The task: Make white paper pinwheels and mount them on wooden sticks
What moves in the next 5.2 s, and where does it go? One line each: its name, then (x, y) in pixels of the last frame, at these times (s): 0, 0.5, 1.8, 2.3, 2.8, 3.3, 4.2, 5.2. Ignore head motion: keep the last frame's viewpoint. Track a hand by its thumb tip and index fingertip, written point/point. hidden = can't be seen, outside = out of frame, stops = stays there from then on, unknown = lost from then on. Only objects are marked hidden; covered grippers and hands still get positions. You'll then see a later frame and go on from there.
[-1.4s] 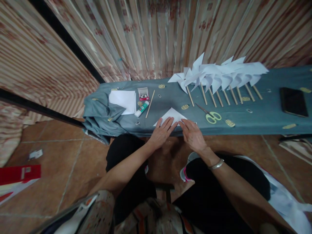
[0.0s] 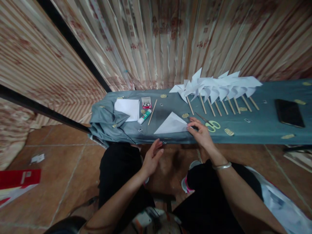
creased white paper square: (172, 125) (176, 123) (178, 118) (173, 111) (170, 111) (159, 102) (155, 99) (164, 105)
green-handled scissors: (209, 124) (209, 124) (207, 122) (207, 123) (185, 123) (185, 128) (183, 127) (178, 132)
left hand: (162, 149)/(159, 140) (160, 127)/(162, 125) (172, 120)/(170, 120) (165, 113)/(163, 113) (162, 111)/(160, 111) (152, 105)/(150, 106) (148, 103)/(147, 104) (155, 109)/(154, 110)
right hand: (187, 127)/(187, 127) (191, 126)/(190, 125) (206, 121)/(207, 121) (209, 127)/(209, 124) (189, 128)/(187, 125) (186, 129)/(180, 128) (185, 127)/(180, 127) (178, 136)/(171, 135)

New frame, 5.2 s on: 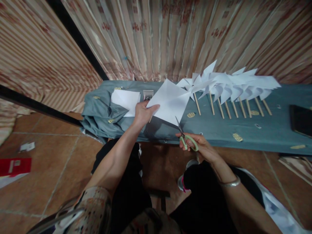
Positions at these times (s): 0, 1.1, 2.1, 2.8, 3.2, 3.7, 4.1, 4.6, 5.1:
creased white paper square: (170, 101) (170, 104) (173, 106) (175, 109) (175, 109) (176, 110) stops
left hand: (159, 106)/(157, 106) (160, 107)/(158, 107) (162, 109)/(160, 109) (164, 111)/(162, 110) (165, 112)/(163, 112) (166, 113)/(164, 114) stops
right hand: (185, 140)/(175, 136) (182, 142)/(175, 137) (181, 141)/(174, 136) (180, 140)/(175, 136) (180, 140)/(175, 136) (180, 139)/(176, 137) stops

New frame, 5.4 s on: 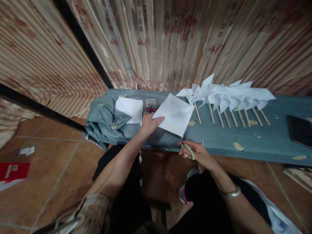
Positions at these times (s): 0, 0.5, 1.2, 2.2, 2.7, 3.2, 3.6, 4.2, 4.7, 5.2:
creased white paper square: (174, 114) (174, 126) (187, 126) (181, 110) (163, 102) (170, 106) (171, 107) stops
green-handled scissors: (184, 144) (215, 129) (209, 127) (199, 126) (184, 141) stops
left hand: (166, 118)/(163, 118) (163, 125)/(161, 126) (175, 116)/(174, 112) (177, 120)/(176, 117) (163, 114)/(162, 112) (168, 118)/(168, 114) (168, 120)/(169, 115) stops
right hand: (181, 149)/(178, 147) (202, 136)/(206, 127) (200, 131)/(204, 124) (191, 126)/(190, 125) (180, 149)/(177, 141) (179, 147)/(176, 142) (179, 147)/(177, 142) (183, 145)/(177, 143) stops

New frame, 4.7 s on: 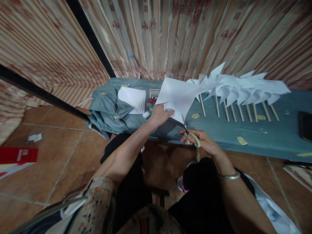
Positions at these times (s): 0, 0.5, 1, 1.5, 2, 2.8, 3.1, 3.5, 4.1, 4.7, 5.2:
creased white paper square: (176, 99) (177, 99) (176, 100) (177, 99) (179, 101) (182, 104) (182, 104) (184, 106) stops
left hand: (172, 111)/(173, 106) (172, 112)/(173, 107) (172, 112)/(173, 106) (172, 112)/(174, 106) (173, 114)/(175, 110) (175, 116)/(176, 110) (176, 117)/(178, 112) (178, 119)/(179, 114) stops

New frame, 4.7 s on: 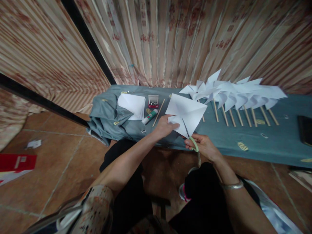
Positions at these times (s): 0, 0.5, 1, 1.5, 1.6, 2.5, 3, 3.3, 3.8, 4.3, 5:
creased white paper square: (184, 114) (184, 114) (184, 114) (176, 106) (174, 104) (189, 122) (202, 106) (189, 104) (182, 103) (176, 98) (181, 102)
green-handled scissors: (190, 137) (190, 136) (191, 137) (193, 139) (198, 141) (217, 126) (219, 122) (208, 121) (202, 123) (192, 137) (191, 135)
left hand: (179, 126)/(179, 122) (179, 126)/(179, 122) (180, 125)/(179, 123) (174, 118)/(172, 113) (173, 117)/(171, 112) (177, 129)/(179, 127) (193, 124)/(189, 119) (193, 118)/(190, 120) (184, 112)/(179, 110) (177, 111)/(172, 106) (180, 114)/(175, 113)
right hand: (183, 143)/(182, 142) (183, 142)/(182, 141) (183, 143)/(182, 140) (191, 144)/(186, 143) (196, 144)/(190, 144) (203, 129)/(207, 125) (210, 118)/(216, 121) (198, 117)/(203, 118) (193, 122)/(193, 121) (190, 138)/(181, 138) (189, 138)/(181, 137)

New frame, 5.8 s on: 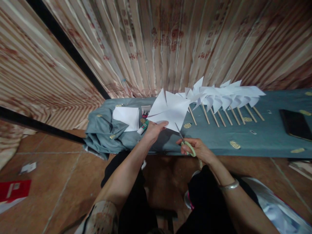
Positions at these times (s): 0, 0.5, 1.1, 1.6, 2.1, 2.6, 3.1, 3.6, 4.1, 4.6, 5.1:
creased white paper square: (170, 111) (173, 114) (174, 114) (175, 115) (175, 116) stops
left hand: (170, 122)/(166, 120) (173, 125)/(169, 123) (174, 127)/(171, 122) (174, 128)/(170, 123) (175, 128)/(171, 123) stops

